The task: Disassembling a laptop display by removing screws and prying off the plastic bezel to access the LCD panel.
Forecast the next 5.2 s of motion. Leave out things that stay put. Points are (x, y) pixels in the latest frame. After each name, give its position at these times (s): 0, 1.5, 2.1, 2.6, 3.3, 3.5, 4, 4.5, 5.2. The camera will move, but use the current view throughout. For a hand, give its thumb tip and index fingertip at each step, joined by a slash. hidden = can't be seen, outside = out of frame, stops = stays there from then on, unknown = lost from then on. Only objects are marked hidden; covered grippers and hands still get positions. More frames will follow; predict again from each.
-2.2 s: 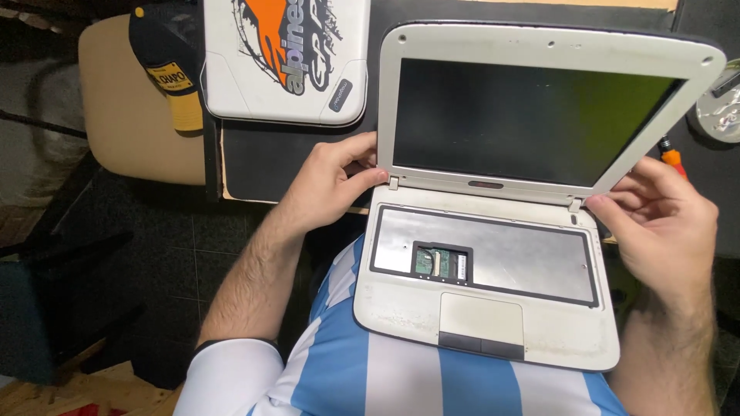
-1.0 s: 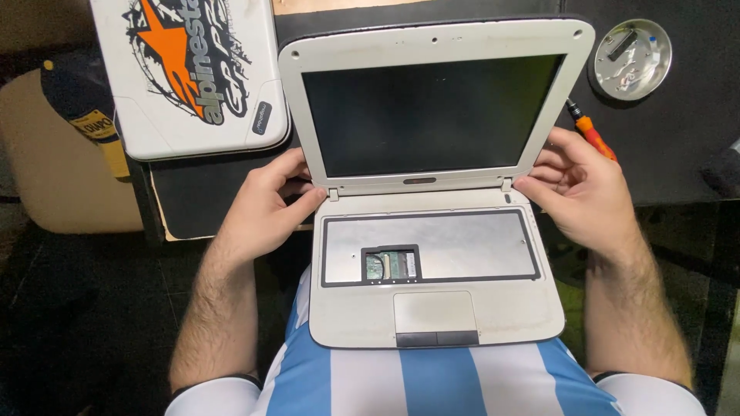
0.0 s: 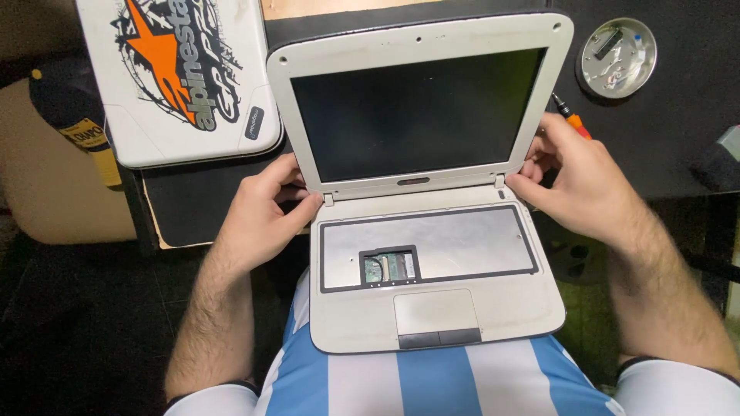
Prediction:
white netbook laptop: (421, 187) (427, 188) (425, 190) (426, 194) (425, 200) (424, 201) (425, 237) (432, 253) (423, 226)
left hand: (316, 197)/(325, 163) (366, 196)/(291, 124) (311, 161)/(316, 126) (300, 115)/(306, 79) (291, 70)/(310, 51) (293, 63)/(313, 73) (351, 154)/(343, 141) (415, 160)/(405, 150) (304, 154)/(319, 130)
right hand: (513, 181)/(520, 152) (463, 186)/(586, 55) (528, 121)/(514, 99) (543, 110)/(527, 84) (572, 50)/(554, 35) (578, 48)/(553, 44) (568, 133)/(564, 117) (529, 146)/(533, 146) (557, 131)/(562, 104)

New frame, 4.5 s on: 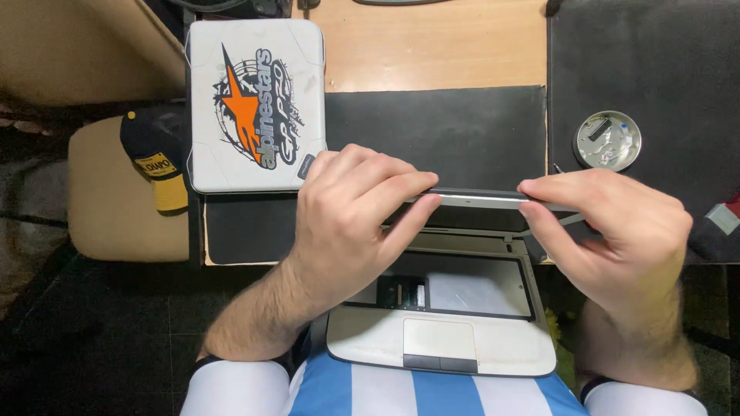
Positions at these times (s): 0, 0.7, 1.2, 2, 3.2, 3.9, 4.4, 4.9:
white netbook laptop: (445, 268) (438, 255) (443, 253) (444, 250) (438, 226) stops
left hand: (436, 191)/(429, 183) (348, 186)/(360, 171) (347, 210)/(350, 217) (375, 225)/(361, 182) (382, 218)/(360, 168) (380, 210)/(370, 160) (382, 220)/(353, 163) (353, 213)/(361, 194)
right hand: (525, 190)/(528, 191) (552, 186)/(557, 167) (552, 218)/(545, 214) (503, 232)/(515, 201) (485, 233)/(521, 173) (493, 226)/(508, 175) (493, 228)/(507, 173) (516, 220)/(515, 198)

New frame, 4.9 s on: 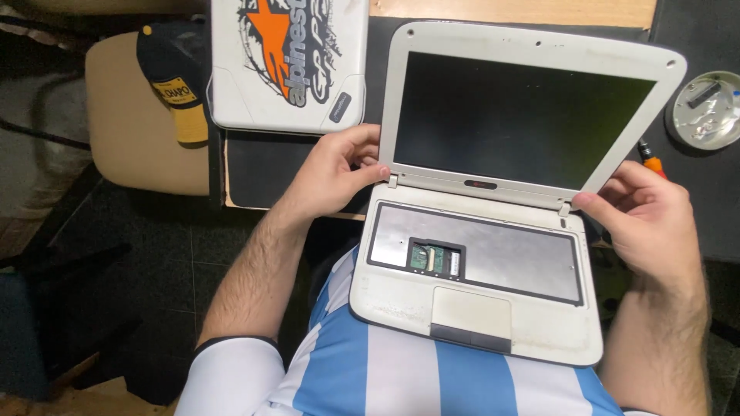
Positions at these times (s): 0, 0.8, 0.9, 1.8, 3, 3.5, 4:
white netbook laptop: (486, 194) (486, 195) (486, 197) (485, 216) (475, 246) stops
left hand: (391, 168)/(402, 148) (417, 172)/(407, 141) (417, 173)/(408, 140) (401, 187)/(400, 132) (422, 227)/(441, 106) (412, 220)/(444, 103) (418, 235)/(445, 109)
right hand: (576, 196)/(580, 170) (557, 194)/(572, 160) (556, 195)/(572, 160) (570, 205)/(636, 128) (467, 240)/(466, 127) (467, 232)/(460, 119) (469, 241)/(459, 128)

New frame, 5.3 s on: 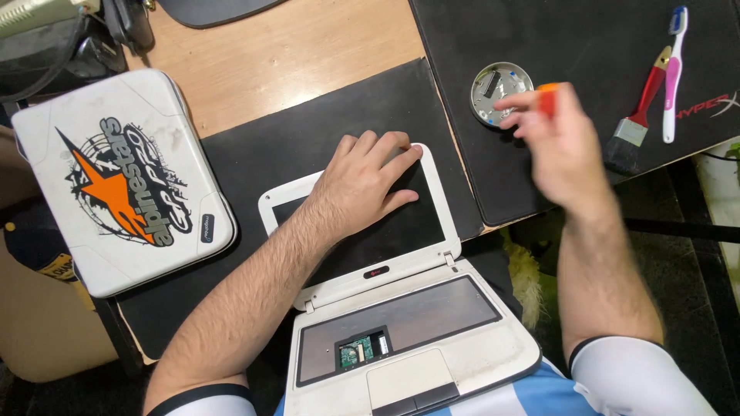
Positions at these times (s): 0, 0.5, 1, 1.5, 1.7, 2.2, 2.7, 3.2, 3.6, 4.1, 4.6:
orange-handled screwdriver: (546, 102) (492, 164) (527, 113) (503, 113) (506, 111) (507, 111) (510, 112) (464, 123) (461, 123) (457, 123) (457, 128)
round metal screw dish: (501, 95) (484, 128) (468, 143) stops
left hand: (415, 195)/(416, 151) (420, 197)/(416, 151) (418, 198)/(413, 155) (415, 193)/(414, 154) (416, 190)/(414, 154) (413, 187)/(413, 156) (413, 181)/(408, 162) (406, 176)/(400, 166) (406, 176)/(400, 166) (417, 178)/(410, 154) (416, 182)/(406, 160)
right hand: (527, 107)/(524, 109) (480, 162)/(494, 169) (513, 106)/(513, 112) (483, 107)/(502, 101) (484, 106)/(502, 99) (487, 106)/(505, 97) (492, 107)/(508, 97) (439, 125)/(468, 98) (437, 125)/(463, 99) stops

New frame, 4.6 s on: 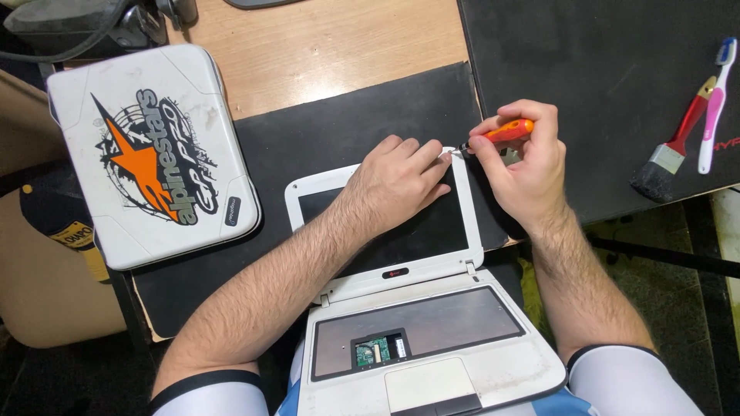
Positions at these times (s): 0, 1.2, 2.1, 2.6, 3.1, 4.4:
orange-handled screwdriver: (497, 136) (464, 147) (459, 147) (460, 146) hidden hidden
right hand: (476, 135)/(506, 112) (475, 153)/(465, 148) (481, 135)/(477, 149) (482, 135)/(475, 143) (458, 141)/(494, 138) (473, 142)/(473, 138)

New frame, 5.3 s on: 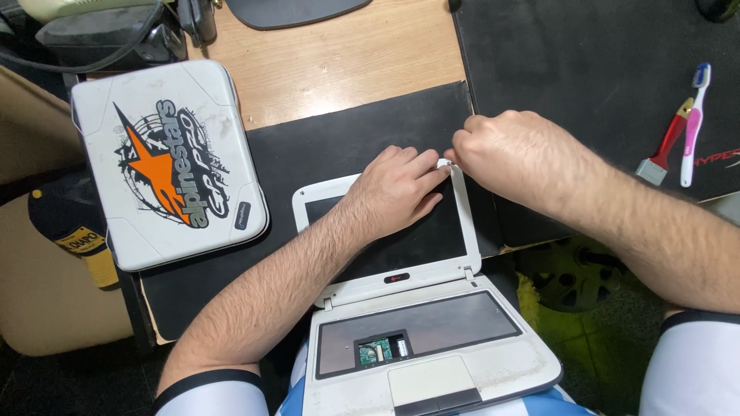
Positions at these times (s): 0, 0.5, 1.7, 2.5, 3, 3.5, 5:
orange-handled screwdriver: hidden (460, 161) hidden hidden (586, 160) (564, 170) (598, 160)
left hand: (439, 195)/(441, 173) (440, 195)/(441, 175) (439, 195)/(442, 172) (440, 196)/(443, 172) (438, 194)/(447, 169) (373, 234)/(374, 228) (307, 258)/(296, 279)
right hand: (468, 154)/(471, 152) (472, 164)/(462, 146) (466, 153)/(470, 150) (466, 158)/(464, 153) (561, 151)/(567, 154) (546, 158)/(554, 163) (592, 149)/(596, 149)

